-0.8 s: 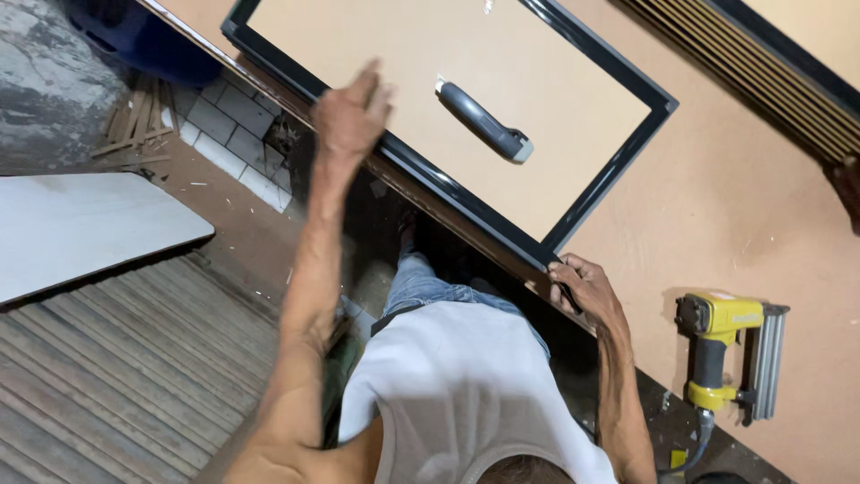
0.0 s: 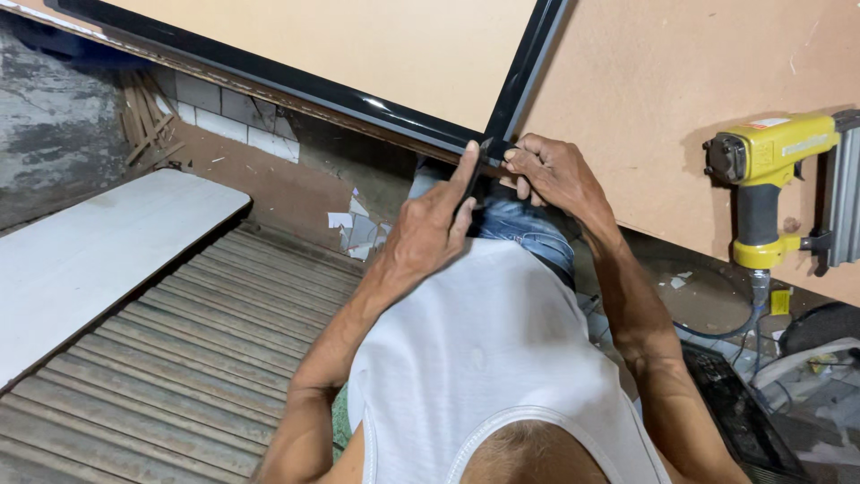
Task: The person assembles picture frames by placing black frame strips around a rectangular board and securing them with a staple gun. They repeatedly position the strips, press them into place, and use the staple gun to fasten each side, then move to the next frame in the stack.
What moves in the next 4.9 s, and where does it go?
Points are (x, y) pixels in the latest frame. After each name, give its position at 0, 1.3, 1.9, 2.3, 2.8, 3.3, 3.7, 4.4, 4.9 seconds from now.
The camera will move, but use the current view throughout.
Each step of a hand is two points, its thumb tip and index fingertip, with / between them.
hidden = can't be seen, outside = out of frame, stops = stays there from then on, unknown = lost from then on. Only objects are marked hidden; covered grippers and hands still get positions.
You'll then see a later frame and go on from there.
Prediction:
black picture frame with tan backing: (322, 40) outside outside outside outside stops
black and grey utility knife: (470, 188) outside outside outside outside outside stops
roll of black tape: (517, 164) (551, 129) (670, 125) outside outside outside outside outside outside
left hand: (470, 199)/(467, 136) outside outside outside outside outside outside outside outside
right hand: (510, 152)/(512, 169) (494, 145)/(554, 112) (610, 116)/(677, 102) outside outside outside outside outside outside

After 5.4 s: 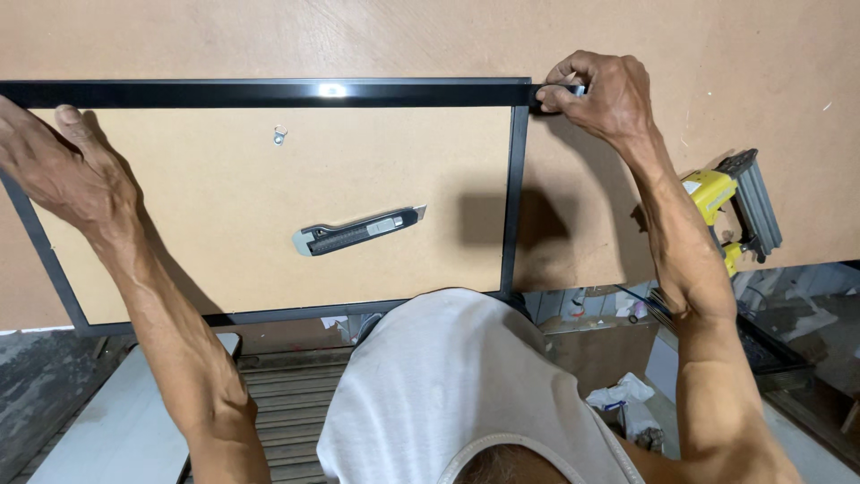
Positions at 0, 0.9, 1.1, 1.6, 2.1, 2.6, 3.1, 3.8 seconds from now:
black and grey utility knife: (359, 231) (359, 231) (359, 231) (342, 239) (482, 135) (480, 132) (314, 212) (314, 212)
roll of black tape: (570, 94) (554, 88) (560, 79) (539, 78) (519, 82) (527, 90) (570, 151) (538, 263)
left hand: (74, 117)/outside (545, 162)/(524, 91) (538, 162)/(536, 101) (372, 238)/(370, 201) (483, 132)/(477, 72) (485, 139)/(476, 85) (427, 124)/(380, 79) (445, 187)/(412, 144)
right hand: (546, 87)/(556, 78) (537, 80)/(538, 72) (537, 70)/(540, 64) (529, 65)/(525, 60) (507, 72)/(507, 75) (520, 75)/(513, 74) (581, 128)/(575, 123) (547, 256)/(556, 235)

